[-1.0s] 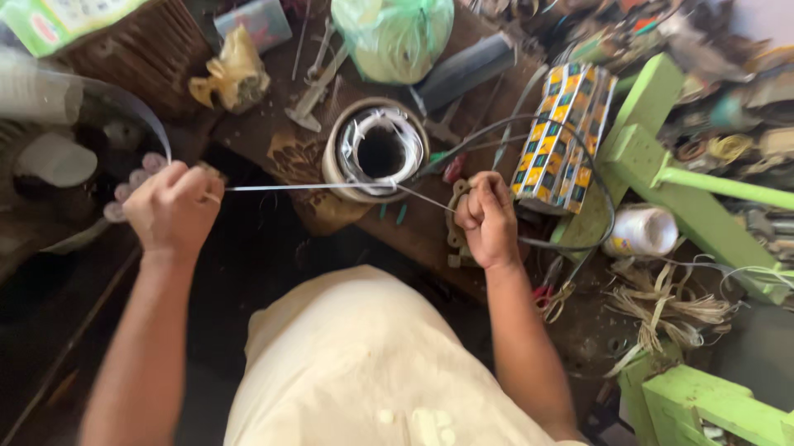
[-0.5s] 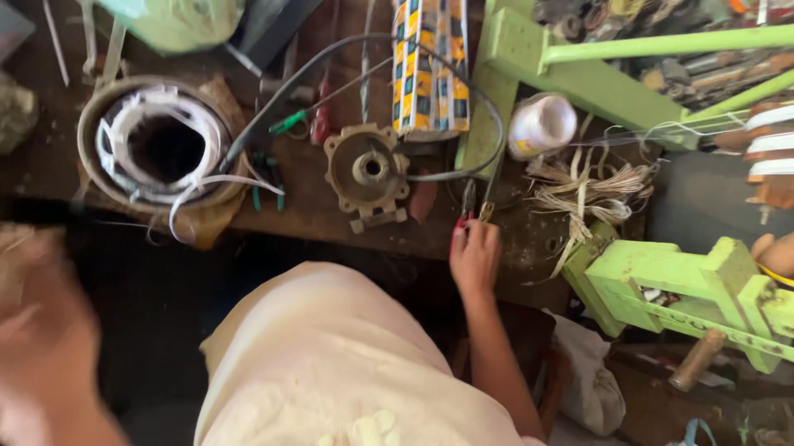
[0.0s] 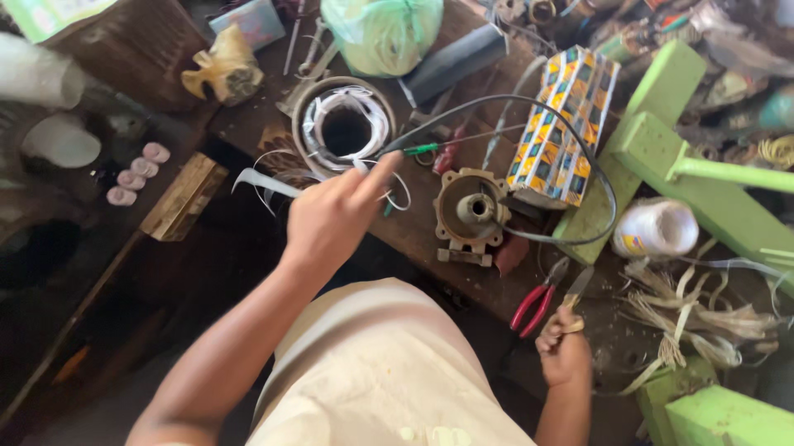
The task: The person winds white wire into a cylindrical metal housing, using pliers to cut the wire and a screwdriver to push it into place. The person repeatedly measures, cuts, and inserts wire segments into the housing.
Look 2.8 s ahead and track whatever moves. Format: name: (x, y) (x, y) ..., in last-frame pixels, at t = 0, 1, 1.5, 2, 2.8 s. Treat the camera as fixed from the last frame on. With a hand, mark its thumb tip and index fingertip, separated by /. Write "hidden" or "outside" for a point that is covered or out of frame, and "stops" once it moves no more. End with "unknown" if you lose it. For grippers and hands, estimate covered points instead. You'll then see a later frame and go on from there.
white plastic binding strip: (275, 185) (292, 247) (347, 252) (340, 231) (218, 145)
brass-handled scissors: (572, 301) (444, 219) (553, 266) (509, 260) (509, 260)
left hand: (377, 190)/(381, 159) (285, 269)/(246, 235) (338, 257)/(327, 252) (354, 276)/(364, 258) (265, 226)/(264, 215)
right hand: (551, 295)/(545, 304) (434, 242)/(455, 237) (550, 284)/(561, 272) (433, 263)/(432, 251) (363, 270)/(357, 259)

